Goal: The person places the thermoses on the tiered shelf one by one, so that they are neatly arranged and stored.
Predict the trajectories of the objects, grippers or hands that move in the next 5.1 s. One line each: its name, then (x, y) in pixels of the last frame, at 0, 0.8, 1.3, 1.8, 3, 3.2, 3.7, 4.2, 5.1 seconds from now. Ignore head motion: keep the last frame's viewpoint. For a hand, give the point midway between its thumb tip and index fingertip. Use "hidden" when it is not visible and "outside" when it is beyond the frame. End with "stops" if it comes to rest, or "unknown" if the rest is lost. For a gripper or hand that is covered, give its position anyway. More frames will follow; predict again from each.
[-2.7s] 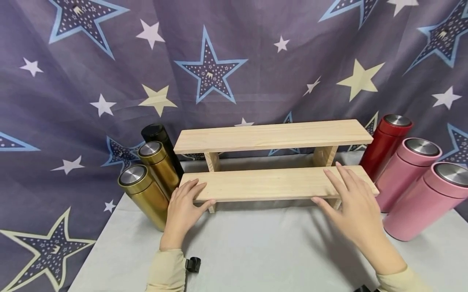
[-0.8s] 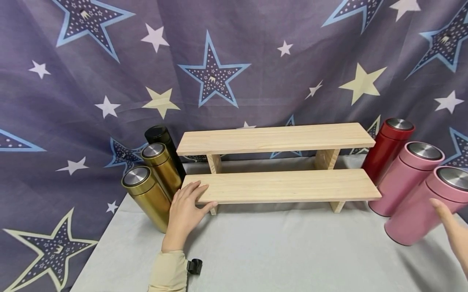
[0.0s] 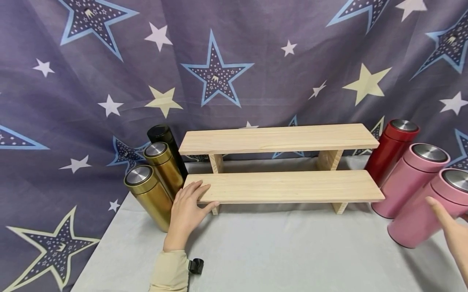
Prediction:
pink thermos: (431, 209) (433, 206) (427, 196) (414, 186) (370, 158) (365, 151) (357, 136) (352, 119) (338, 99)
right hand: (436, 195) (439, 184) (436, 174) (425, 165) (378, 131) (373, 123) (364, 102) (358, 84) (342, 63)

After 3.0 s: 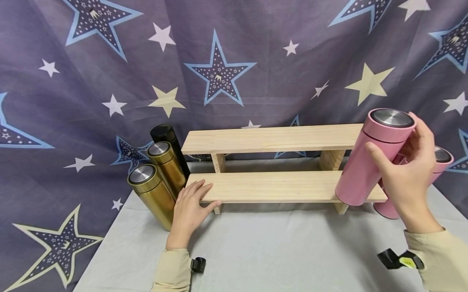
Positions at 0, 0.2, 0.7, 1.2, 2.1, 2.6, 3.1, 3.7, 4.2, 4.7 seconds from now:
pink thermos: (373, 157) (368, 151) (360, 135) (354, 119) (341, 99) (335, 96) stops
right hand: (381, 130) (375, 123) (367, 102) (361, 84) (345, 62) (341, 63) (337, 64) (336, 64) (342, 70) (359, 92)

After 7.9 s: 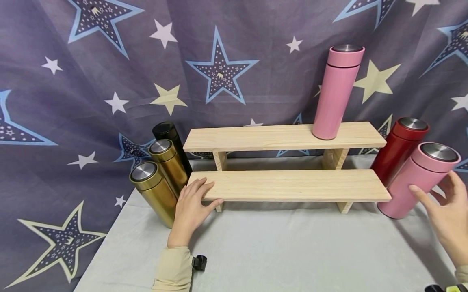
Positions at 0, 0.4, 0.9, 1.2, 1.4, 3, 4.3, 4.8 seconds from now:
pink thermos: (417, 181) (417, 181) (417, 181) (417, 181) (417, 181) (430, 173) (414, 153) (385, 150)
right hand: (418, 176) (408, 181) (403, 183) (403, 183) (403, 182) (419, 175) (398, 157) (370, 155)

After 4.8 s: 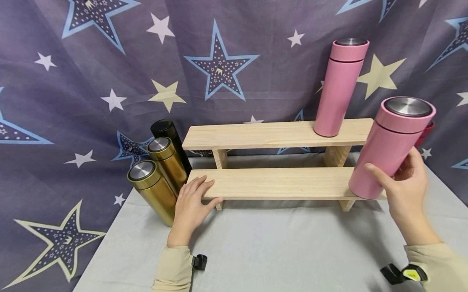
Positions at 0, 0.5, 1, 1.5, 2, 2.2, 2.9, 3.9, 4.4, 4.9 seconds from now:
pink thermos: (390, 148) (361, 143) (333, 141) (310, 139) (294, 134) (291, 130) (283, 112) (278, 92) stops
right hand: (374, 153) (346, 147) (322, 145) (302, 143) (286, 137) (283, 134) (276, 116) (272, 92) stops

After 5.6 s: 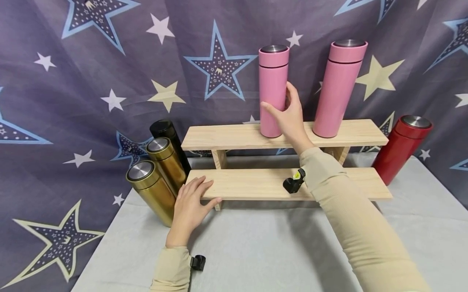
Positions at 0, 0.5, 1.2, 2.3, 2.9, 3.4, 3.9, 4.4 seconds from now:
right hand: (267, 93) (268, 94) (282, 106) (316, 129) (347, 139) (372, 148) (393, 155) (404, 158)

